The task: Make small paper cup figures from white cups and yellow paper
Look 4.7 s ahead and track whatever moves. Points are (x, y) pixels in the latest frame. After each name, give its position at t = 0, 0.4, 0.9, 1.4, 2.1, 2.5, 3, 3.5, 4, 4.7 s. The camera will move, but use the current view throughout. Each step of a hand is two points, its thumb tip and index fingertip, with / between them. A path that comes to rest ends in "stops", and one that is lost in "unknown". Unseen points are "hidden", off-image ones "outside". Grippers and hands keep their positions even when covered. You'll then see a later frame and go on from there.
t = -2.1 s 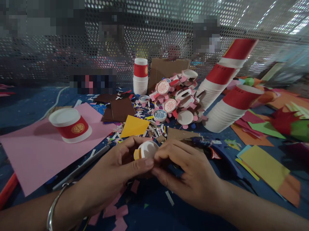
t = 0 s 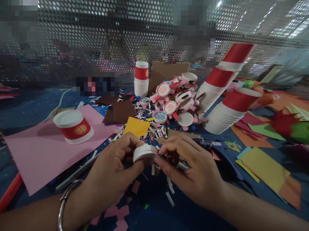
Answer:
white paper cup base with yellow paper strip: (145, 153) (147, 159) (150, 158) (149, 161) (156, 153) (155, 152) (151, 150) (150, 152) (155, 153) (153, 157)
left hand: (149, 159)/(144, 155) (145, 163)/(152, 165) (155, 164)/(156, 159) (160, 165)/(147, 172) (162, 166)/(156, 142) (155, 157)/(151, 139) (148, 143)/(146, 140) (148, 145)/(145, 142) (149, 147)/(149, 150) (152, 157)/(152, 158)
right hand: (159, 158)/(161, 157) (157, 162)/(160, 157) (159, 159)/(163, 156) (156, 166)/(160, 163) (156, 151)/(166, 152) (158, 145)/(164, 155) (159, 145)/(164, 157) (158, 156)/(158, 158) (160, 157)/(160, 154) (159, 162)/(157, 156)

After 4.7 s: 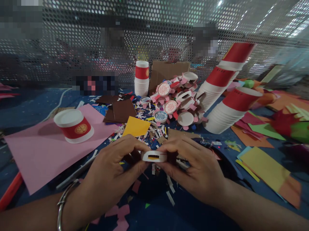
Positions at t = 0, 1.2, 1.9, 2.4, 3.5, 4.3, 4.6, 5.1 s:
white paper cup base with yellow paper strip: (154, 157) (154, 164) (156, 154) (155, 151) (154, 145) (154, 148) (151, 155) (154, 152)
left hand: (152, 157)/(152, 157) (156, 168)/(159, 161) (155, 162)/(154, 153) (151, 160)/(152, 154) (148, 157)/(149, 157) (145, 156)/(143, 138) (154, 155)/(154, 151) (156, 155)/(154, 145)
right hand: (159, 161)/(158, 156) (161, 166)/(160, 164) (162, 160)/(159, 151) (162, 160)/(159, 152) (163, 156)/(163, 136) (160, 156)/(163, 152) (157, 165)/(159, 163) (160, 154)/(163, 155)

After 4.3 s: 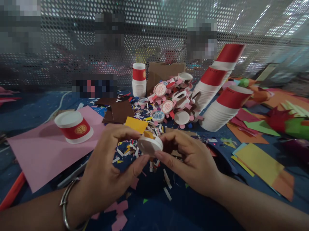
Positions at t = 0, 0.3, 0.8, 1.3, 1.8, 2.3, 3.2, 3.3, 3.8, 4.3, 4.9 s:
white paper cup base with yellow paper strip: (150, 145) (147, 152) (150, 149) (150, 150) (150, 160) (149, 161) (150, 164) (150, 163) (144, 153) (143, 153) (152, 158)
left hand: (142, 154)/(139, 136) (149, 152)/(150, 148) (151, 152)/(150, 143) (150, 151)/(151, 145) (152, 155)/(152, 150) (151, 157)/(150, 151) (153, 159)/(151, 158) (153, 158)/(150, 155) (153, 155)/(146, 152) (152, 164)/(137, 167) (150, 169)/(156, 168)
right hand: (155, 153)/(159, 149) (153, 161)/(155, 159) (156, 151)/(158, 152) (156, 152)/(157, 150) (156, 150)/(157, 146) (160, 143)/(162, 147) (158, 146)/(162, 152) (158, 145)/(162, 151) (159, 150)/(157, 149) (158, 149)/(158, 151) (154, 153)/(157, 156)

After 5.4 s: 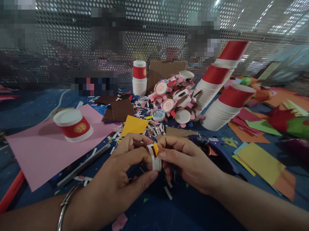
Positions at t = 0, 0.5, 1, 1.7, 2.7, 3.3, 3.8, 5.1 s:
white paper cup base with yellow paper strip: (154, 158) (155, 158) (154, 158) (153, 157) (139, 141) (139, 138) (137, 139) (143, 148)
left hand: (155, 169)/(153, 176) (160, 169)/(157, 176) (159, 167)/(153, 177) (160, 167)/(155, 173) (131, 144)/(137, 137) (142, 136)/(145, 128) (139, 134)/(145, 130) (151, 146)/(145, 134)
right hand: (154, 152)/(161, 157) (154, 155)/(161, 157) (153, 155)/(158, 158) (151, 158)/(160, 160) (148, 159)/(156, 165) (147, 155)/(158, 160) (147, 157)/(157, 160) (153, 159)/(158, 164)

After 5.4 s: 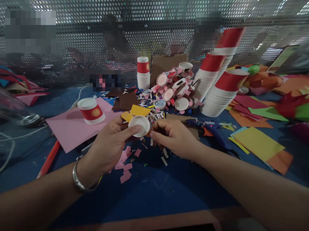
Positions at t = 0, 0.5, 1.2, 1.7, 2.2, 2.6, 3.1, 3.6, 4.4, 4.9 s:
white paper cup base with yellow paper strip: (139, 126) (140, 129) (142, 138) (140, 130) (126, 119) (130, 121) (129, 122) (133, 129) (131, 131) (135, 131)
blue hot glue gun: (214, 134) (214, 134) (214, 134) (214, 134) (214, 134) (214, 134) (214, 134) (214, 134) (224, 132) hidden
left hand: (145, 122)/(141, 117) (145, 128)/(141, 119) (136, 132)/(135, 121) (138, 131)/(137, 118) (125, 112)/(129, 112) (134, 122)/(134, 116) (127, 118)/(129, 116) (128, 129)/(130, 124) (129, 127)/(129, 125) (130, 130)/(134, 109)
right hand: (149, 135)/(153, 138) (148, 137)/(153, 140) (151, 143)/(157, 146) (150, 137)/(153, 141) (147, 147)/(145, 146) (143, 155)/(141, 155) (155, 135)/(155, 136) (201, 130)/(203, 129) (219, 133)/(222, 128) unknown

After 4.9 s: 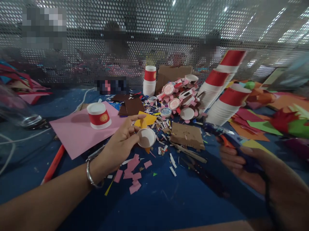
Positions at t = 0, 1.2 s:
left hand: (142, 137)/(145, 116) (139, 136)/(146, 135)

